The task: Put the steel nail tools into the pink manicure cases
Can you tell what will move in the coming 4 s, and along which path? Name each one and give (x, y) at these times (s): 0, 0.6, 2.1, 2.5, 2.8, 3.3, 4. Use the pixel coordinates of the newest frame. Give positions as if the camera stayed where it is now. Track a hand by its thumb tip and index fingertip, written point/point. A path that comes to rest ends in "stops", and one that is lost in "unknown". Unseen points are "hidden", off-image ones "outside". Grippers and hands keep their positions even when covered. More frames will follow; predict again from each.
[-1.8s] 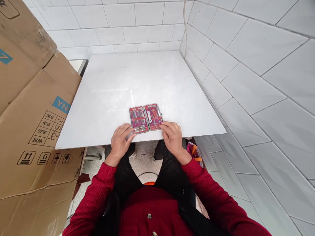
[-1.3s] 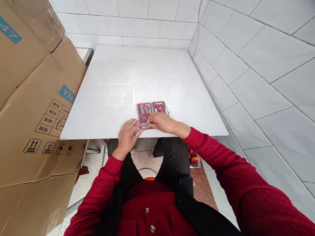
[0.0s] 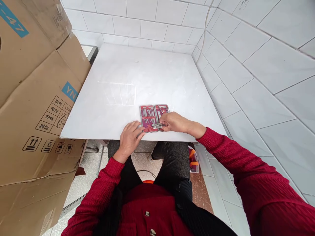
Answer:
large steel nail clipper: (157, 126) (125, 118) stops
slim steel cuticle pusher: (142, 116) hidden (143, 112) (142, 111) (144, 111) (133, 108) (126, 113)
right hand: (163, 129)/(165, 127) (129, 120)/(131, 118) (142, 111)/(142, 113) (141, 109)/(142, 110) (143, 107)/(143, 108) (130, 104)/(130, 106) (145, 112)/(147, 115)

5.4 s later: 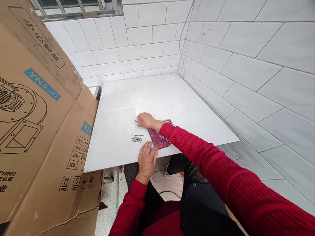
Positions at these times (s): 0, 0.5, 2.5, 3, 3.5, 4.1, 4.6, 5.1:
thin steel nail pick: (137, 122) (138, 136) stops
thin steel nail tool: hidden hidden (152, 130) (135, 133) (138, 135) stops
right hand: (140, 126)/(140, 125) (150, 124)/(149, 126) (152, 132)/(153, 133) (137, 133)/(136, 133) (160, 128)/(162, 130) (157, 132)/(157, 130) (156, 131)/(158, 134) (155, 127)/(156, 130)

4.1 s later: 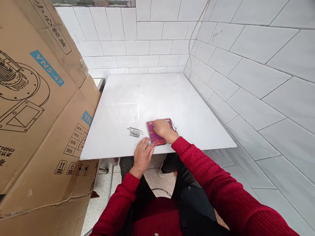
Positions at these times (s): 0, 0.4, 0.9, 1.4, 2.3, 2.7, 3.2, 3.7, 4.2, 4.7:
slender steel manicure stick: (155, 128) (156, 131) (156, 127) (136, 128) stops
right hand: (156, 130)/(156, 127) (154, 129)/(156, 131) (155, 124)/(155, 127) (139, 126)/(139, 129) (157, 129)/(157, 129) (156, 129)/(156, 131) (155, 130)/(156, 131) (144, 123)/(143, 126) (156, 127)/(158, 128) unknown

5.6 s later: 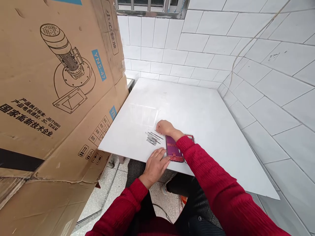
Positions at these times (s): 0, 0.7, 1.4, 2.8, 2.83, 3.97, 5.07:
narrow steel nail file: hidden (181, 137) (178, 139) (177, 138) (177, 138) (176, 135) (158, 132)
right hand: (159, 132)/(158, 135) (182, 136)/(181, 137) (178, 139)/(178, 140) (177, 136)/(178, 136) (177, 136)/(178, 136) (175, 135)/(177, 135) (196, 136)/(192, 138)

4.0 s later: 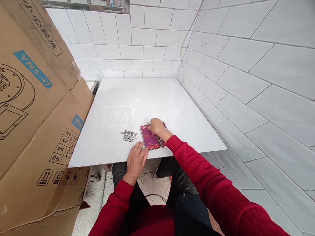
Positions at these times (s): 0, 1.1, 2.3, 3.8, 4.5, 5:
narrow steel nail file: (149, 128) (132, 129) stops
steel cuticle nippers: hidden (162, 124) (169, 119) stops
small steel nail clipper: hidden hidden hidden hidden (160, 137) (174, 130)
left hand: (147, 152)/(148, 148) (146, 151)/(148, 147) (153, 150)/(154, 147) (154, 129)/(154, 124) stops
right hand: (149, 128)/(151, 128) (165, 124)/(163, 126) (171, 114)/(170, 116) (173, 124)/(173, 125) (158, 135)/(161, 136) (176, 134)/(178, 137)

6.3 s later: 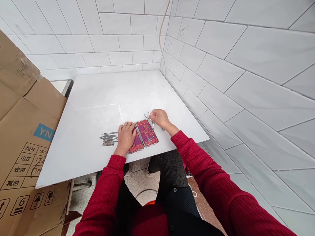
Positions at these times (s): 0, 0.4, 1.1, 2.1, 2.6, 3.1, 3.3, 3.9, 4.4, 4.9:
steel tweezers: (150, 117) (155, 120) (159, 119) stops
short steel manicure tool: (146, 130) (146, 130) (146, 126) (154, 130) (164, 123) stops
small steel scissors: (148, 136) (148, 136) (148, 136) (148, 136) (148, 138) (162, 136) (171, 129) (167, 126) stops
right hand: (151, 117)/(150, 119) (157, 120)/(155, 120) (148, 131)/(148, 131) (156, 130)/(155, 131) (154, 141)/(154, 143) (168, 140)/(167, 140) (177, 132)/(177, 132) (171, 136)/(169, 134) (152, 146)/(148, 143) (152, 145)/(148, 143)

